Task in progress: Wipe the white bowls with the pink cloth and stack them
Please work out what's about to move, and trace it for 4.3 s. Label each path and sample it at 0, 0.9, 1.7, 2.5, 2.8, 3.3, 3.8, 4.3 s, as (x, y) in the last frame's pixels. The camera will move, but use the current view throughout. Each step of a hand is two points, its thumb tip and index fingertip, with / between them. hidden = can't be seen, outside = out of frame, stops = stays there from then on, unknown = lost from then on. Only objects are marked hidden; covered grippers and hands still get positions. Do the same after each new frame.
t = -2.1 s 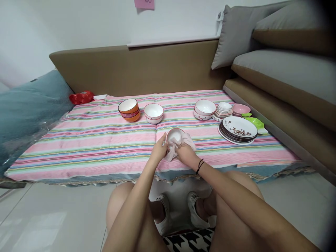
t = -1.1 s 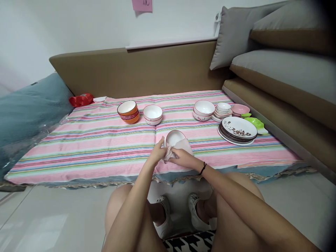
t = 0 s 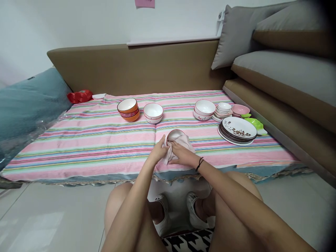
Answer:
right hand: (169, 164)/(166, 146) (169, 164)/(167, 152) (170, 161)/(167, 150) (171, 160)/(170, 151) stops

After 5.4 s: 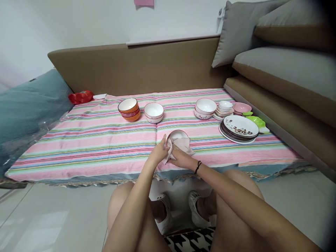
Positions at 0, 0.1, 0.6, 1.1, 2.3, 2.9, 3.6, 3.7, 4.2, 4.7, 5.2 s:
right hand: (167, 160)/(163, 145) (170, 160)/(169, 143) (175, 155)/(169, 150) (176, 158)/(175, 146) (173, 159)/(170, 139) (175, 142)/(170, 138) (175, 145)/(171, 139) (174, 145)/(171, 141) (173, 148)/(169, 141) (169, 154)/(166, 151) (175, 149)/(176, 147)

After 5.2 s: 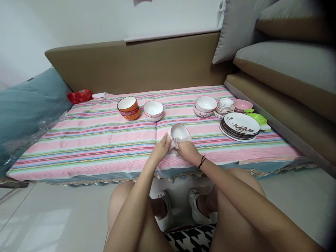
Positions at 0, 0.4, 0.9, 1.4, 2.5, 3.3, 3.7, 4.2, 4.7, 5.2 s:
right hand: (174, 148)/(175, 145) (179, 154)/(173, 145) (175, 160)/(174, 147) (177, 156)/(173, 145) (176, 156)/(172, 148) (176, 156)/(171, 145) (174, 161)/(168, 148) (175, 156)/(172, 154) (177, 154)/(173, 152) (177, 155)/(176, 148)

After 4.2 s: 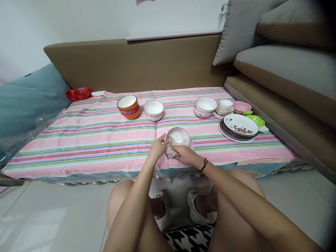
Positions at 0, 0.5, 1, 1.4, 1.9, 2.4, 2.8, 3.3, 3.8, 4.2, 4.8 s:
white bowl with red base: (177, 139) (178, 139) (179, 139) (177, 139) (180, 136) (177, 135) (179, 137) (177, 136) (176, 139) (171, 137) (161, 131)
pink cloth: (177, 148) (178, 146) (179, 145) (178, 147) (176, 145) (177, 145) (176, 147) (178, 142) (177, 141) (177, 139) (178, 135)
left hand: (169, 141)/(166, 133) (169, 141)/(167, 133) (170, 140)/(168, 133) (168, 140)/(167, 133) (170, 138)/(169, 135) (169, 136)/(167, 133) (172, 136)/(170, 130) (171, 138)/(168, 130) (169, 134)/(171, 131) (159, 124)/(167, 127) (145, 122)/(146, 135)
right hand: (175, 156)/(172, 153) (177, 154)/(173, 152) (177, 154)/(176, 148) (178, 152)/(174, 150) (176, 150)/(176, 148) (182, 147)/(179, 147) (177, 153)/(175, 150) (177, 155)/(177, 147) (180, 145)/(180, 146) unknown

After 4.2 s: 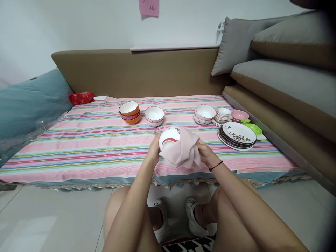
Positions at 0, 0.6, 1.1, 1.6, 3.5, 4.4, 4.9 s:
white bowl with red base: (171, 143) (162, 138) (161, 139) (163, 138) (179, 137) (175, 140) (171, 139)
pink cloth: (177, 145) (178, 141) (175, 146) (176, 139) hidden (181, 142) (174, 139)
left hand: (160, 130)/(168, 134) (146, 128)/(147, 141) (145, 125)/(142, 142) (149, 126)/(147, 141) (178, 142)/(176, 137) (179, 147)/(177, 141) (174, 147)/(174, 137)

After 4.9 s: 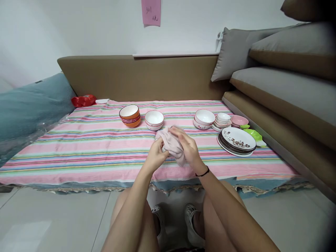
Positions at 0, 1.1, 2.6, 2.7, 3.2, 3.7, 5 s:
left hand: (173, 151)/(173, 142) (174, 156)/(177, 153) (169, 157)/(175, 154) (169, 155)/(174, 153) (169, 155)/(176, 153) (167, 153)/(173, 144) (170, 153)/(168, 151)
right hand: (177, 137)/(167, 132) (177, 133)/(173, 131) (176, 137)/(177, 139) (172, 141)/(173, 143) (174, 139)/(175, 141) (169, 144)/(174, 127) (169, 145)/(171, 129)

